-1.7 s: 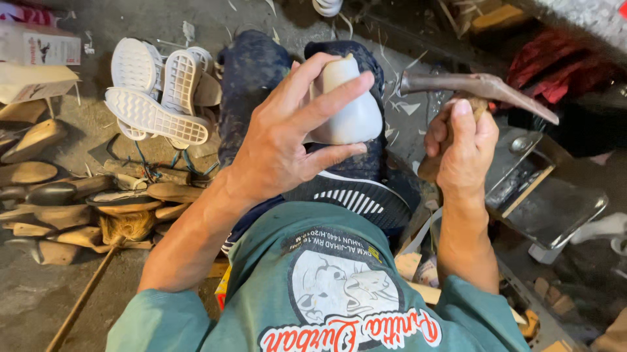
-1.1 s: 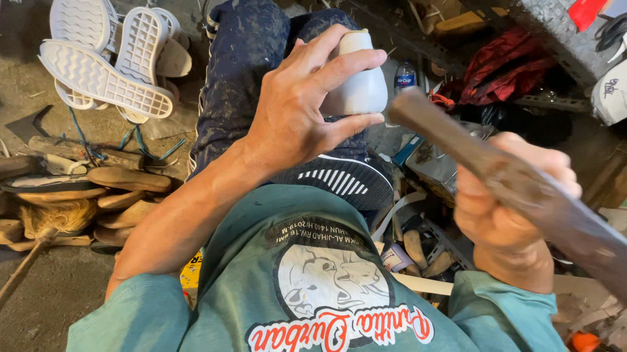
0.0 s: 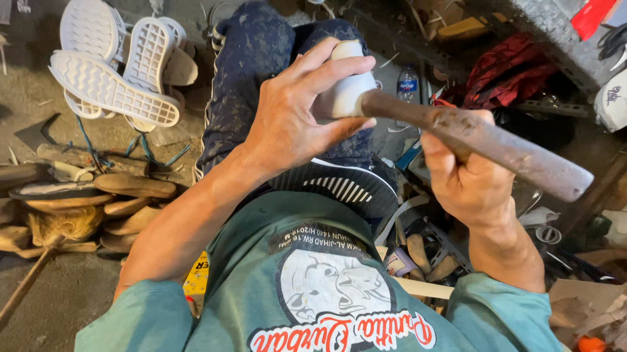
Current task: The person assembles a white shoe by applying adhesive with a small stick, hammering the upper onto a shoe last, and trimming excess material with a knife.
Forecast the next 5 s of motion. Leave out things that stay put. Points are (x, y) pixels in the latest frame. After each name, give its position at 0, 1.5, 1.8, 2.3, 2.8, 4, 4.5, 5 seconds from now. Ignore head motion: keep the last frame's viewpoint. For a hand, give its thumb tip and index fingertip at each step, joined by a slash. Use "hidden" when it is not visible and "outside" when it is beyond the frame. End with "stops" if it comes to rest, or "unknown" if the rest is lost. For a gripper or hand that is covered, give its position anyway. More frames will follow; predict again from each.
white velcro-strap shoe on a last: (345, 83) (286, 108) (246, 120) (247, 120) (246, 121) (291, 118) (283, 124) (258, 137)
cobbler's hammer with wooden handle: (465, 132) (402, 117) (368, 124) (388, 164) (402, 154) (409, 163) (405, 140) (371, 141)
left hand: (374, 128)/(367, 68) (300, 158)/(283, 94) (257, 169)/(235, 105) (255, 166)/(244, 109) (250, 165)/(237, 111) (313, 167)/(309, 112) (304, 172)/(294, 118) (269, 182)/(252, 127)
right hand: (448, 148)/(444, 139) (386, 133)/(383, 162) (349, 143)/(351, 172) (350, 168)/(349, 171) (356, 173)/(354, 173) (381, 172)/(381, 157) (382, 157)/(376, 148) (359, 157)/(353, 179)

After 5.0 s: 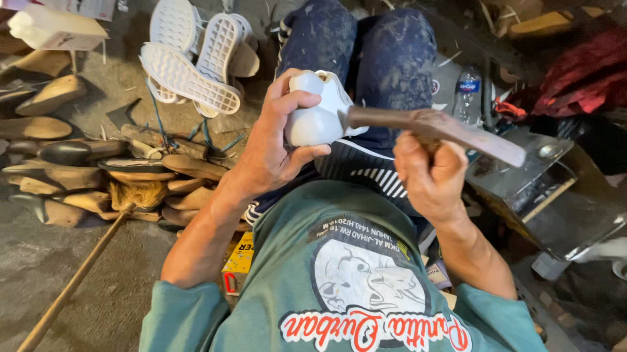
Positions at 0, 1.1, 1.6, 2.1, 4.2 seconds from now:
white velcro-strap shoe on a last: (321, 110) (360, 84) (365, 85) (331, 101) hidden
cobbler's hammer with wooden handle: (431, 124) (528, 59) hidden hidden hidden
white rubber sole with black tread: (367, 173) (367, 173) (367, 173) (367, 173) (155, 104)
left hand: (327, 153)/(317, 100) (353, 160)/(339, 108) (352, 163)/(342, 115) (298, 121)/(302, 102) (142, 108)/(154, 91)
right hand: (417, 140)/(408, 163) (511, 95)/(499, 108) unknown

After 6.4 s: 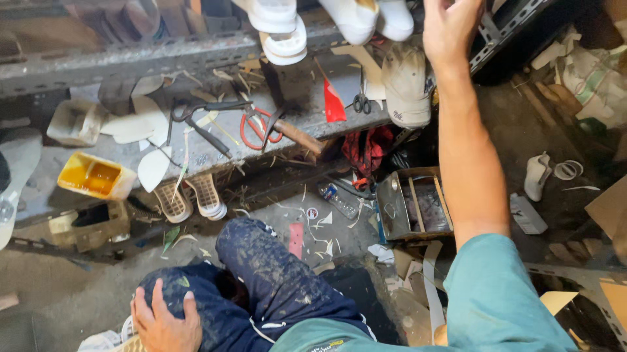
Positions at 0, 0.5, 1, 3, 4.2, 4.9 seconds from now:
white shoe upper on a last: hidden hidden (519, 18) (236, 290) stops
flat steel knife: hidden hidden hidden (319, 186) (268, 312) (281, 278)
thin metal sharpening rod: hidden hidden hidden hidden (240, 312) (258, 312)

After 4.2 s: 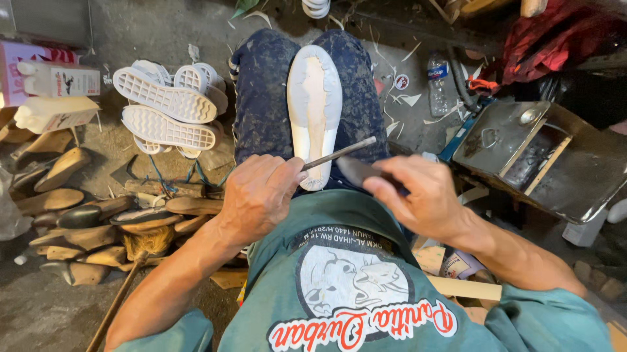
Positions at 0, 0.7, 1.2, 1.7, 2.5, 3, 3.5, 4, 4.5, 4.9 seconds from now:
white shoe upper on a last: (313, 115) (313, 115) (313, 115) (313, 115) (324, 128) (324, 121) (323, 119) (324, 123) (323, 128) (328, 129)
flat steel knife: (364, 173) (396, 146) (370, 196) (435, 115) (351, 117) (348, 107) (346, 85) (343, 71) (336, 75) (320, 69)
thin metal sharpening rod: (338, 154) (357, 167) (350, 134) hidden hidden hidden hidden hidden hidden hidden
left hand: (304, 183)/(306, 177) (319, 189)/(323, 182) (322, 162)/(320, 157) outside (332, 95)/(337, 70) (290, 68)/(334, 65) (284, 67)/(331, 68) (285, 74)/(334, 74) (286, 75)/(332, 79) (280, 81)/(337, 81)
right hand: (369, 187)/(371, 186) (384, 187)/(385, 200) (386, 198)/(390, 212) (434, 132)/(427, 146) (357, 134)/(355, 144) (352, 125)/(354, 135) (350, 106)/(358, 117) (351, 96)/(360, 107) (347, 82)/(358, 90) (341, 78)/(351, 71)

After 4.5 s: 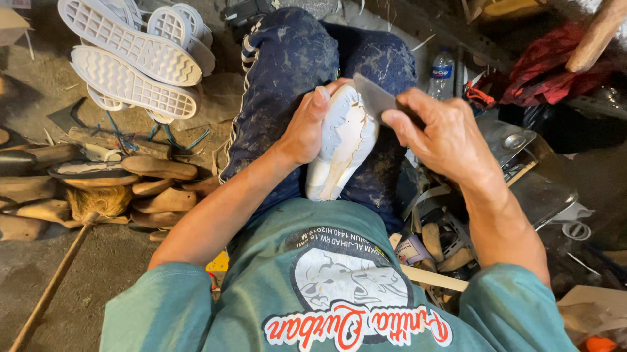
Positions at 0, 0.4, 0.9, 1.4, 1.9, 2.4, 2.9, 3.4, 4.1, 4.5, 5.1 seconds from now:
white shoe upper on a last: (341, 142) (343, 141) (344, 146) (345, 158) (343, 191) (334, 151) (335, 146) stops
flat steel knife: (377, 98) (360, 84) (438, 118) (396, 148) (481, 150) (373, 135) (362, 132) (364, 118) (368, 124) (367, 112) (368, 107)
left hand: (327, 96)/(373, 103) (313, 94)/(373, 100) (347, 108)/(376, 93) (343, 113)/(357, 95) (207, 192)/(284, 164) (356, 195)/(315, 125) (351, 197)/(318, 123) (351, 193)/(320, 123) (350, 191)/(320, 120) (348, 190)/(319, 123) (347, 195)/(321, 130)
right hand: (390, 112)/(398, 121) (383, 103)/(394, 94) (439, 140)/(435, 149) (400, 172)/(393, 174) (470, 169)/(457, 170) (379, 158)/(369, 159) (369, 154)/(360, 155) (365, 144)/(362, 154) (372, 145)/(369, 156) (373, 131)/(372, 143) (379, 122)/(388, 118)

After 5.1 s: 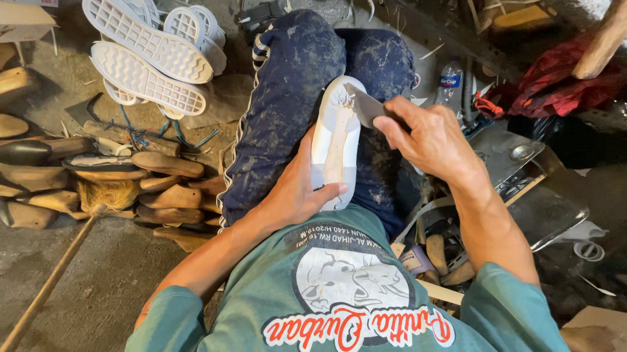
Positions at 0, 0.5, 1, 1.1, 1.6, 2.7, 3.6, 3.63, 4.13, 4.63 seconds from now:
flat steel knife: (368, 108) (359, 97) (346, 98) (355, 121) (429, 101) (417, 115) (374, 118) (374, 122) (356, 94) (349, 106)
left hand: (345, 194)/(322, 130) (346, 196)/(325, 133) (346, 195)/(326, 131) (344, 195)/(323, 131) (355, 129)/(356, 103) (335, 131)/(324, 99) (344, 121)/(345, 117) (344, 121)/(345, 116) (349, 123)/(350, 119) (347, 125)/(346, 123)
right hand: (379, 122)/(388, 119) (378, 116)/(385, 104) (368, 110)/(380, 98) (372, 133)/(377, 125) (426, 129)/(420, 123) (421, 141)/(423, 147) (392, 132)/(400, 127) (392, 131)/(400, 127) (371, 111)/(389, 103) (366, 119)/(382, 107)

